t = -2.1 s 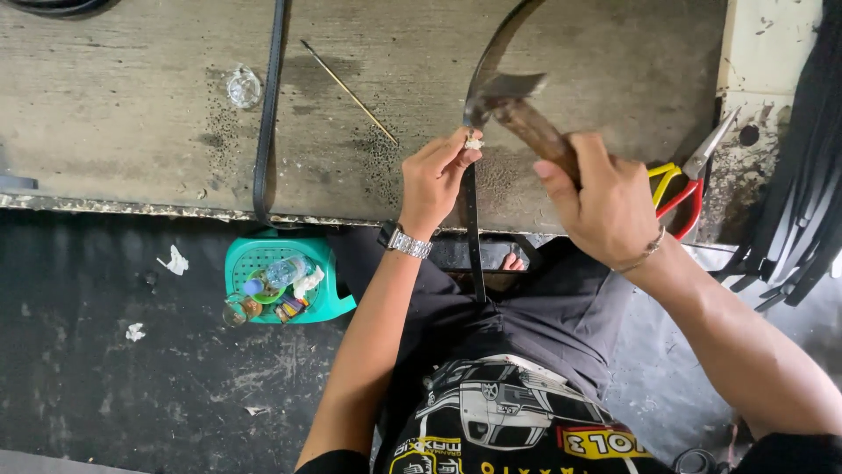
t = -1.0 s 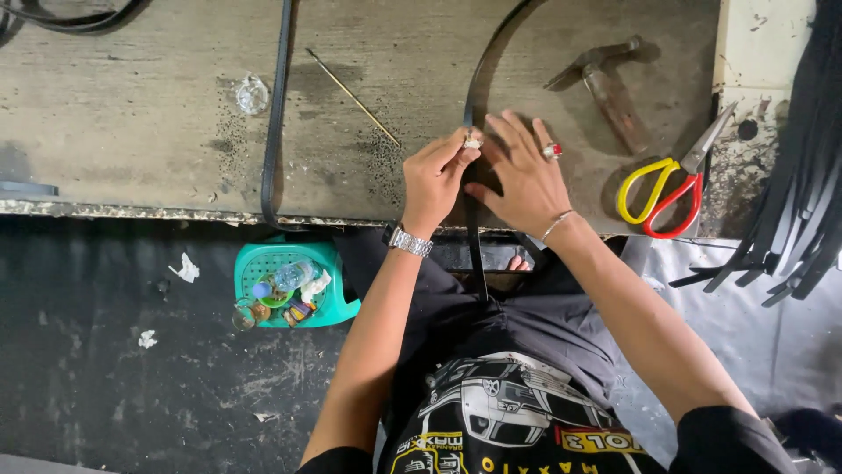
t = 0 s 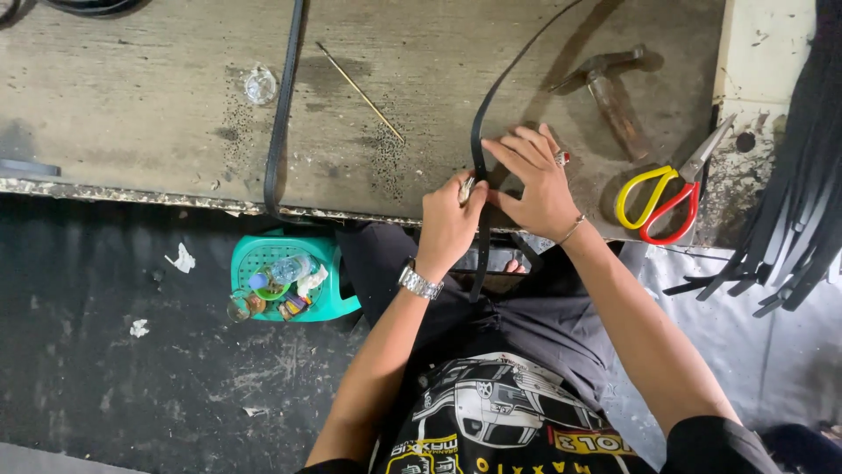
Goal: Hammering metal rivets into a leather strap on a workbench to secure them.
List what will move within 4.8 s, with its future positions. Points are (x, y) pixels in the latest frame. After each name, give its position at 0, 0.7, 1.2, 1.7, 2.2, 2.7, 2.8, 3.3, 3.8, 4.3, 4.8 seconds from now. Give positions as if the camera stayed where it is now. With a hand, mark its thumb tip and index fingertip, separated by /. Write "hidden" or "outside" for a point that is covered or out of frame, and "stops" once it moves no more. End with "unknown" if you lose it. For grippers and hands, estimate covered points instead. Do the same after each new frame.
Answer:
wooden-handled claw hammer: (609, 99) (609, 99) (609, 99) (609, 99) (609, 99) (609, 99) (609, 99) (609, 99) (609, 99) (614, 94) (548, 125)
metal punch with white wrapped grip: (467, 188) (470, 214) (461, 194) (468, 120) (472, 115) (472, 121) (471, 121) (476, 124) (485, 139) (490, 140) (491, 144)
black leather strap: (478, 132) (476, 132) (488, 129) (482, 108) stops
left hand: (487, 182)/(483, 178) (482, 210)/(479, 210) (473, 197)/(468, 188) (478, 126)/(479, 111) (475, 118)/(478, 102) (475, 125)/(477, 112) (475, 127)/(477, 113) (480, 129)/(481, 116) (494, 142)/(488, 127) (499, 148)/(497, 130) (499, 153)/(499, 131)
right hand: (481, 191)/(485, 144) (481, 131)/(478, 98) (473, 214)/(483, 145) (472, 192)/(484, 121) (471, 189)/(485, 119) (471, 194)/(484, 128) (472, 193)/(485, 128) (471, 193)/(486, 130) (475, 192)/(495, 124) (606, 119)/(635, 116) (565, 174)/(585, 161)

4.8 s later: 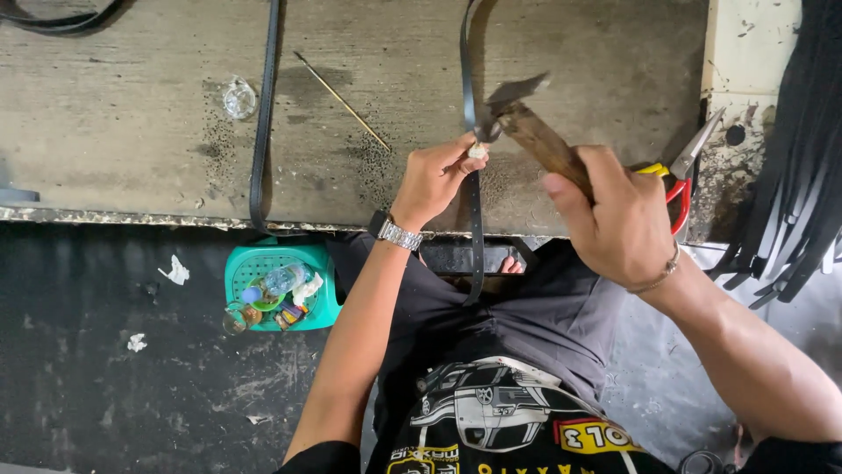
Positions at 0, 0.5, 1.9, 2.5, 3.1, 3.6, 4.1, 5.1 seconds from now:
wooden-handled claw hammer: (533, 132) (606, 92) (607, 87) (607, 87) (515, 144) (546, 125) (600, 101) (600, 101)
metal punch with white wrapped grip: (476, 150) (477, 150) (452, 129) (468, 139) (472, 151) (473, 147) (471, 146) (415, 239)
black leather strap: (470, 115) (470, 115) (470, 115) (470, 115) (470, 115) (470, 115) (470, 115) (435, 142)
left hand: (485, 159)/(484, 136) (484, 158)/(486, 137) (457, 135)/(456, 115) (478, 150)/(474, 130) (478, 158)/(474, 138) (478, 156)/(475, 137) (476, 153)/(472, 130) (445, 232)/(427, 254)
right hand: (552, 181)/(572, 166) (598, 115)/(627, 101) (469, 190)/(476, 148) (588, 112)/(632, 103) (522, 175)/(549, 164) (555, 166)/(578, 177) (489, 168)/(499, 126) (468, 183)/(465, 139)

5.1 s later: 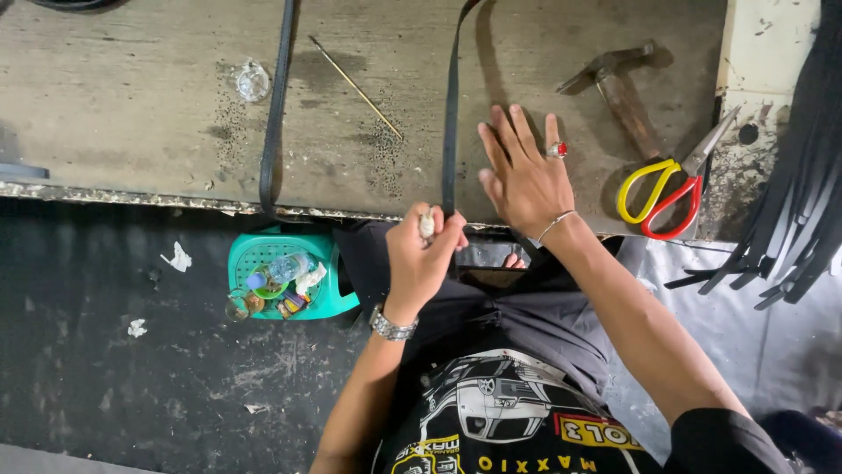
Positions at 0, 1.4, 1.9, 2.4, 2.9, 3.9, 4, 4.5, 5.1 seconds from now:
metal punch with white wrapped grip: (428, 225) hidden (474, 130) stops
black leather strap: (450, 129) (539, 32) (424, 96) (141, 129) outside hidden hidden hidden hidden
left hand: (459, 219)/(440, 240) (485, 69)/(559, 78) outside outside unknown
right hand: (482, 171)/(480, 127) (546, 184)/(523, 146) (613, 166)/(585, 143) (675, 2)/outside unknown

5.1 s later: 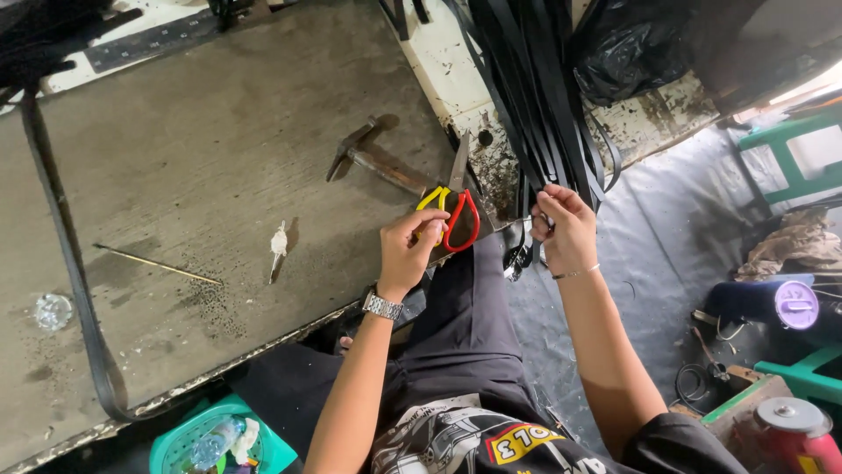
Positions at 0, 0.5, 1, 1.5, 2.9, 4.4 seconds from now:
metal punch with white wrapped grip: (279, 244) (279, 244) (279, 244) (272, 245) (224, 265) (233, 274)
black leather strap: (516, 99) (399, 115) (314, 156) (238, 174) (247, 197) (247, 197)
left hand: (438, 222)/(449, 217) (404, 241)/(404, 233) (325, 314)/(321, 304) (266, 264)/(255, 257) (217, 282)/(207, 263) (236, 277)/(228, 261)
right hand: (541, 196)/(546, 191) (411, 280)/(410, 276) (327, 206)/(321, 200) (256, 205)/(245, 201) (271, 240)/(233, 210) (291, 289)/(273, 244)

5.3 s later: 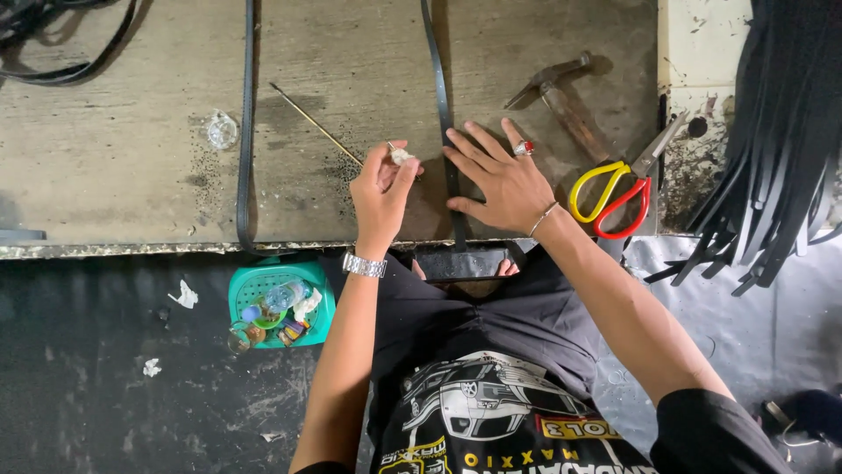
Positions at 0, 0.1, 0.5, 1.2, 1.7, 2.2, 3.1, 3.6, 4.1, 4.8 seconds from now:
wooden-handled claw hammer: (568, 109) (568, 109) (568, 109) (568, 109) (568, 109) (561, 104) (486, 169) (556, 97) (562, 103) (562, 103)
metal punch with white wrapped grip: (401, 157) (403, 156) (425, 144) (436, 142) (441, 147) (448, 161) (452, 165) (450, 160) (424, 142) (425, 143)
left hand: (414, 159)/(403, 144) (409, 160)/(405, 145) (426, 149)/(428, 131) (441, 147)/(439, 128) (450, 155)/(447, 136) (457, 168)/(459, 153) (459, 172)/(459, 147) (458, 170)/(461, 153) (426, 148)/(428, 131) (429, 148)/(429, 129)
right hand: (445, 204)/(445, 148) (444, 202)/(443, 149) (444, 211)/(447, 143) (445, 198)/(449, 143) (442, 197)/(447, 143) (543, 125)/(577, 108) (488, 193)/(513, 179) (553, 122)/(569, 94) (445, 206)/(450, 149) (440, 203)/(446, 156)

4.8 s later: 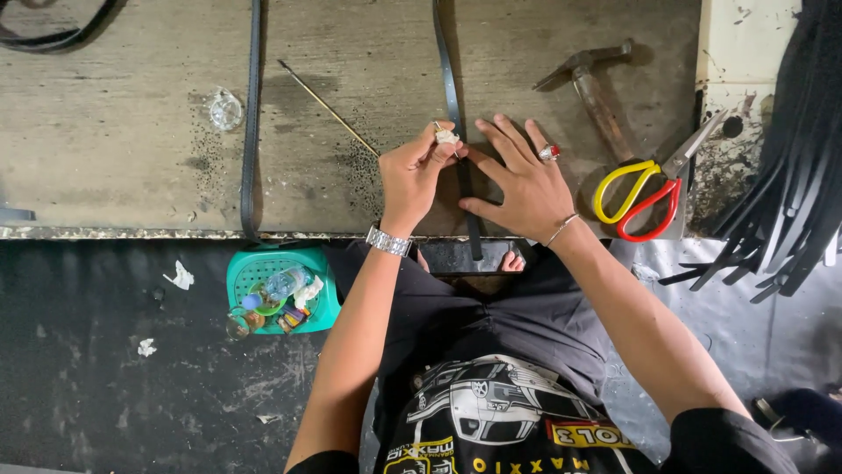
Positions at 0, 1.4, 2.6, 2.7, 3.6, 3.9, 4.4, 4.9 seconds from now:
wooden-handled claw hammer: (596, 99) (594, 94) (610, 90) (604, 91) (607, 91) (607, 91) (607, 91) (537, 124)
metal punch with white wrapped grip: (446, 137) (460, 150) (467, 153) (465, 152) (442, 133) (446, 136) (459, 149) (461, 154)
left hand: (450, 143)/(450, 122) (473, 156)/(469, 138) (471, 161)/(468, 137) (470, 160)/(467, 135) (442, 140)/(444, 120) (447, 141)/(449, 121) (463, 155)/(466, 136) (467, 158)/(465, 139)
right hand: (457, 201)/(467, 151) (593, 123)/(620, 108) (601, 114)/(628, 97) (592, 125)/(619, 88) (463, 190)/(466, 147) (462, 189)/(466, 149) (564, 120)/(618, 84) (537, 161)/(559, 153)

